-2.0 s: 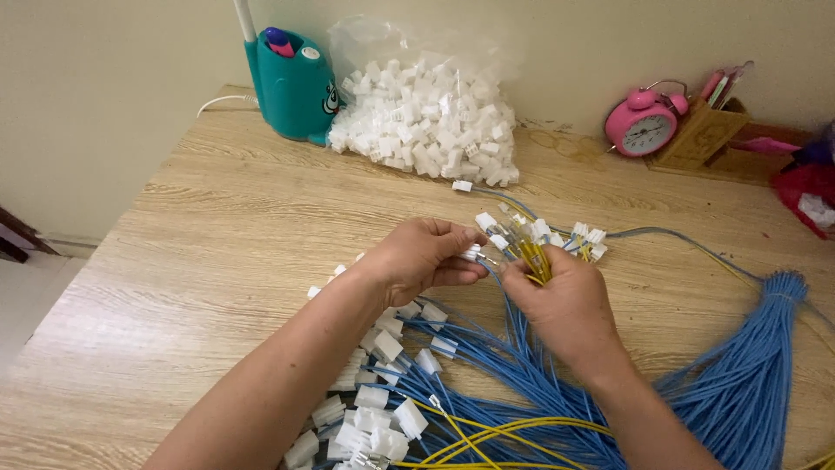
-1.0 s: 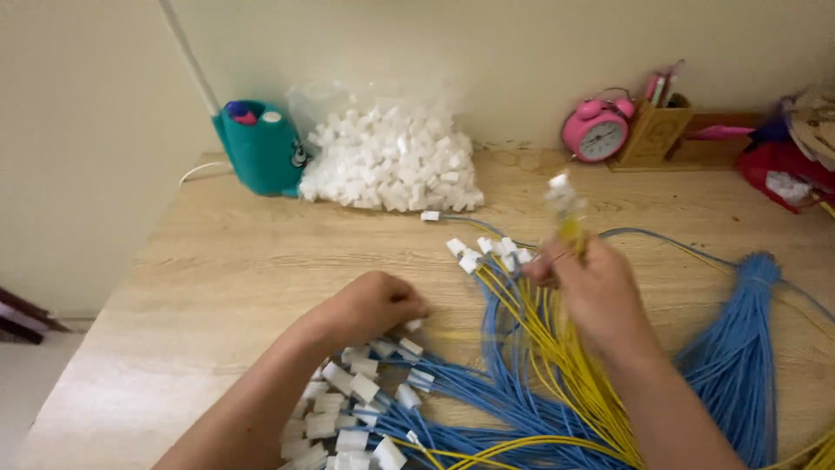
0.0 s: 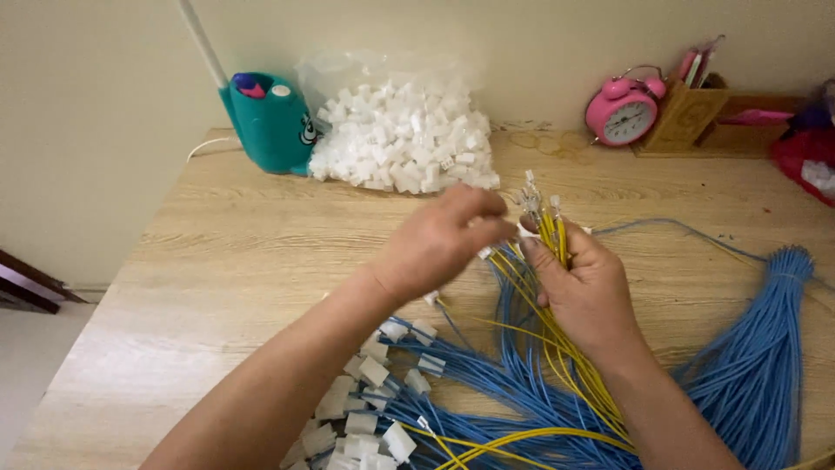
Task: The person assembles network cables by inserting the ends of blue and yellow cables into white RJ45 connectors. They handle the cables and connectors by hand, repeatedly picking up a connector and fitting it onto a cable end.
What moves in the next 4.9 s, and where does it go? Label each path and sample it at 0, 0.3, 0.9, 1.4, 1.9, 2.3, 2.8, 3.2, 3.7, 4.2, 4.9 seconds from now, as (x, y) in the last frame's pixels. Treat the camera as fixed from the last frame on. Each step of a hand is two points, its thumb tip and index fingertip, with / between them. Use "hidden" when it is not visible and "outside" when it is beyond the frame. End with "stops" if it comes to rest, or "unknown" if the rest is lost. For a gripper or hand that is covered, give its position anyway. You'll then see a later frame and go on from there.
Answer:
bunch of yellow wires with metal terminals: (552, 238) (542, 240) (521, 252) (522, 248) (509, 254) (502, 257) (501, 261) (505, 257) (503, 258) (503, 257) (508, 253)
white connector on blue and yellow wires: (432, 296) (432, 296) (435, 281) (451, 275) (455, 275) (458, 280) (456, 279) (453, 273) (452, 273) (452, 273) (445, 273)
white connector on blue and yellow wires: (526, 232) (495, 240) (474, 257) (467, 248) (463, 253) (458, 257) (452, 256) (457, 252) (456, 253) (456, 253) (461, 245)
left hand: (485, 222)/(495, 215) (474, 266)/(469, 199) (440, 281)/(447, 271) (452, 277)/(458, 262) (453, 276)/(459, 249) (460, 272)/(466, 261) (455, 272)/(461, 267) (443, 264)/(458, 258) (449, 276)/(461, 262) (444, 275)/(457, 263) (438, 279)/(454, 263)
right hand: (527, 240)/(524, 231) (517, 251)/(518, 248) (499, 265)/(501, 260) (490, 258)/(499, 248) (484, 265)/(489, 256) (475, 274)/(478, 266) (474, 280)/(477, 273) (482, 272)/(486, 273) (479, 276)/(482, 277) (479, 275)/(483, 276) (478, 264)/(485, 269)

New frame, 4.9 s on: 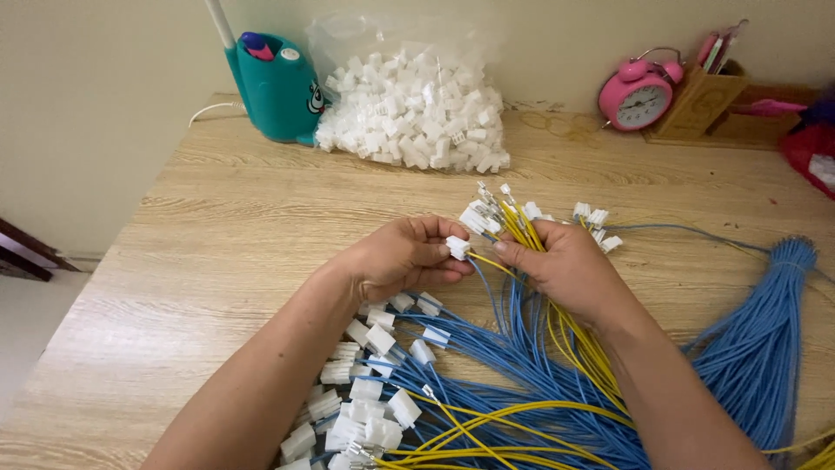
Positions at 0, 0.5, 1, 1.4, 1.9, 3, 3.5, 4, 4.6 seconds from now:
bunch of yellow wires with metal terminals: (523, 230) (520, 228) (529, 226) (532, 223) (557, 198) (535, 219) (506, 257) (498, 257) (509, 257)
white connector on blue and yellow wires: (458, 247) (459, 242) (456, 249) (455, 249) (447, 263) stops
white connector on blue and yellow wires: (475, 219) (474, 219) (458, 233) (449, 229) (453, 205) (467, 190) stops
left hand: (449, 254)/(465, 239) (451, 246)/(464, 234) (450, 249)/(461, 238) (447, 250)/(455, 234) (455, 220)/(464, 201) (459, 176)/(465, 159) (478, 178)/(519, 177) (466, 259)/(463, 249) (454, 261)/(456, 267)
right hand: (492, 240)/(499, 244) (498, 243)/(504, 245) (500, 234)/(505, 230) (522, 223)/(517, 235) (548, 204)/(543, 224) (533, 222)/(527, 246) (481, 281)/(494, 288) (481, 273)/(487, 285) (478, 268)/(486, 267)

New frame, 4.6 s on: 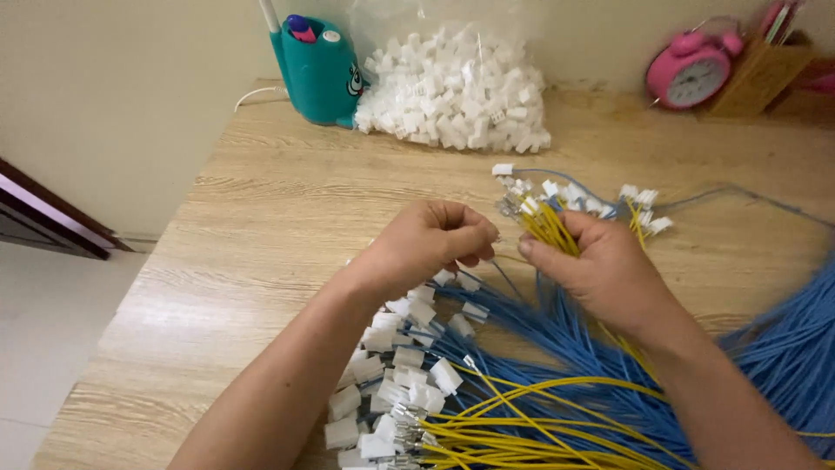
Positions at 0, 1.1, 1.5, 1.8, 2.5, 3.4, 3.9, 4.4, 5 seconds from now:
bunch of yellow wires with metal terminals: (549, 231) (515, 237) (573, 199) (583, 194) (582, 197) (566, 209) (565, 207) (579, 208) (568, 223)
white connector on blue and yellow wires: (486, 236) (486, 236) (507, 227) (487, 233) hidden hidden hidden hidden hidden
white connector on blue wire: hidden hidden (412, 248) (453, 201) (486, 203) (499, 205) stops
left hand: (493, 234)/(494, 241) (413, 261)/(428, 243) (409, 260)/(416, 245) (452, 202)/(462, 198) (485, 212)/(498, 193) (499, 207)/(505, 186) (503, 209)/(509, 189) (501, 208)/(508, 190) (505, 213)/(508, 197)
right hand: (516, 242)/(525, 241) (507, 256)/(501, 257) (559, 213)/(547, 239) (566, 209)/(568, 240) (562, 213)/(555, 249) (550, 220)/(558, 255) (544, 217)/(560, 255) (543, 208)/(558, 234) (544, 230)/(576, 244)

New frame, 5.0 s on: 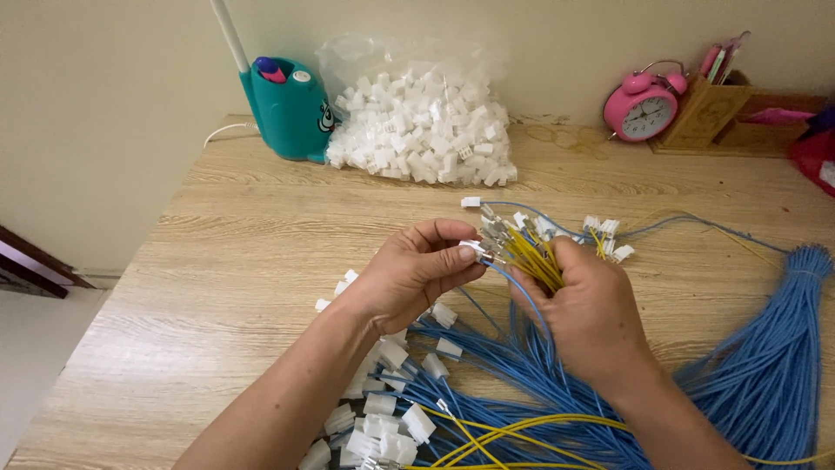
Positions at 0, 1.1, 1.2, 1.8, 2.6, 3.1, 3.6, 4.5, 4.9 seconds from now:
bunch of yellow wires with metal terminals: (535, 260) (543, 249) (621, 203) (515, 250) (538, 237) (519, 254) (532, 248) (543, 251) (530, 253)
white connector on blue wire: (471, 248) (487, 259) (472, 250) (458, 270) (495, 243) stops
left hand: (474, 252)/(476, 236) (485, 263)/(486, 250) (465, 250)/(470, 236) (441, 270)/(451, 254) (483, 270)/(493, 263) (480, 261)/(488, 261) (482, 255)/(476, 274) (483, 257)/(479, 268) (483, 260)/(483, 268)
right hand: (512, 268)/(544, 280) (508, 249)/(537, 282) (585, 228)/(585, 238) (500, 259)/(504, 274) (521, 246)/(520, 266) (513, 274)/(517, 285) (513, 262)/(518, 278) (503, 265)/(518, 260) (505, 270)/(509, 268)

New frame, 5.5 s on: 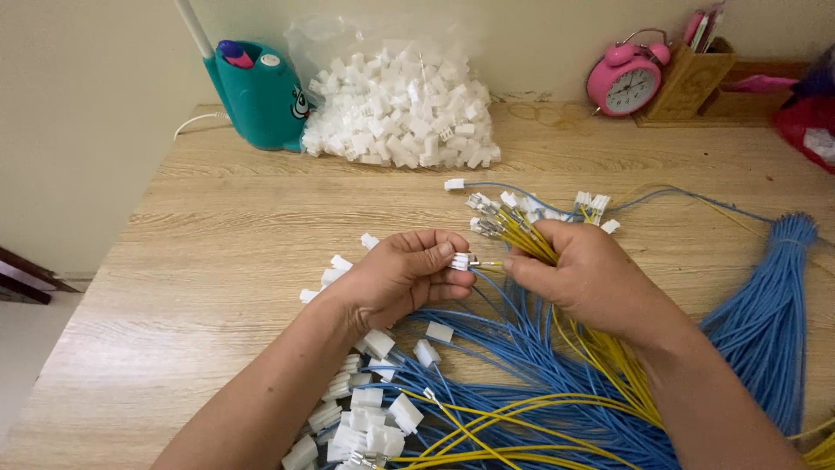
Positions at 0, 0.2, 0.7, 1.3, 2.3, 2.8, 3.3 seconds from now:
bunch of yellow wires with metal terminals: (526, 236) (524, 236) (523, 236) (510, 244) (553, 209) (497, 241) (508, 234)
white connector on blue wire: (461, 261) (461, 261) (461, 260) (462, 259) (458, 258) (443, 255) (443, 255)
left hand: (452, 248)/(466, 251) (452, 247)/(465, 250) (454, 248)/(466, 248) (454, 248)/(466, 247) (454, 246)/(459, 247) (423, 208)/(435, 198) (377, 256)/(384, 233)
right hand: (511, 261)/(515, 267) (508, 259)/(519, 269) (502, 259)/(522, 269) (494, 260)/(525, 276) (522, 237)/(533, 259) (485, 253)/(496, 277) (496, 242)/(506, 269)

